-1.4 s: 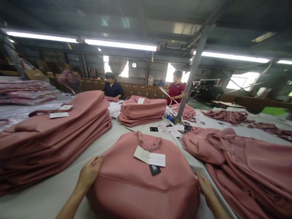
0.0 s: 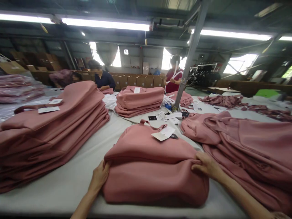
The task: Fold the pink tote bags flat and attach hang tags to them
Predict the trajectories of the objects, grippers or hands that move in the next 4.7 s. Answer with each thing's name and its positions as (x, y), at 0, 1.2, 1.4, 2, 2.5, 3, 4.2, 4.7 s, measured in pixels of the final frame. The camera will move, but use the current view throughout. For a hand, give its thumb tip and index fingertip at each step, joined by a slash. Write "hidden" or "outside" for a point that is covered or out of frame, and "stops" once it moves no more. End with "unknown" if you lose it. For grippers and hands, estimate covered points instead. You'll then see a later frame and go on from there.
pink tote bag with hang tags: (154, 161) (150, 159) (150, 161) (148, 163) (152, 159) (150, 157) (149, 157) (147, 156)
left hand: (110, 158)/(110, 160) (142, 163)/(139, 158) (144, 157)/(139, 157) (143, 152)/(137, 153) (149, 155)/(143, 154) (147, 202)/(154, 188) (124, 162)/(127, 147) (120, 155)/(122, 156)
right hand: (191, 164)/(199, 163) (194, 167)/(196, 153) (193, 167)/(203, 150) (191, 161)/(196, 160) (163, 201)/(153, 197) (160, 186)/(151, 177) (185, 163)/(183, 148) (188, 160)/(191, 163)

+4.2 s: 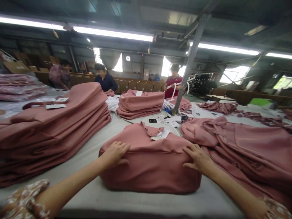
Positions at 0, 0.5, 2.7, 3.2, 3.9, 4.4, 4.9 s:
pink tote bag with hang tags: (151, 157) (149, 156) (153, 154) (154, 154) (149, 160) (140, 154) (134, 156)
left hand: (127, 162)/(130, 147) (122, 154)/(125, 156) (123, 169)/(127, 154) (125, 156)/(134, 162) (127, 161)/(136, 169) (124, 172)/(119, 159) (113, 179)/(132, 175)
right hand: (185, 164)/(183, 150) (188, 161)/(190, 164) (166, 148)/(170, 150) unknown

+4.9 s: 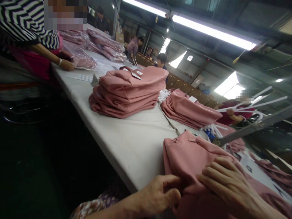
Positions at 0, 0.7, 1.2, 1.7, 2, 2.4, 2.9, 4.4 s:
pink tote bag with hang tags: (210, 179) (192, 178) (191, 179) (195, 182) (193, 183) (197, 183) (204, 187) (207, 186)
left hand: (178, 181)/(184, 188) (164, 152)/(162, 157) (166, 163)/(162, 157) (169, 166)/(163, 184) (164, 154)/(155, 162) (148, 149)/(146, 156) (168, 167)/(163, 166) (164, 185)/(166, 170)

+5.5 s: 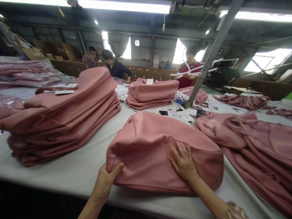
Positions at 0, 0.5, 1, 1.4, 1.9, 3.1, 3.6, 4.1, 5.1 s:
pink tote bag with hang tags: (164, 152) (159, 159) (159, 163) (164, 160) (167, 159) (174, 155) (170, 157) (166, 152) (169, 155)
right hand: (172, 158)/(172, 148) (191, 155)/(197, 151) (208, 165)/(218, 165) (217, 176)/(220, 161) (223, 165)/(228, 160) (174, 197)/(164, 178) (204, 191)/(200, 185) (221, 175)/(219, 174) (230, 176)/(215, 163)

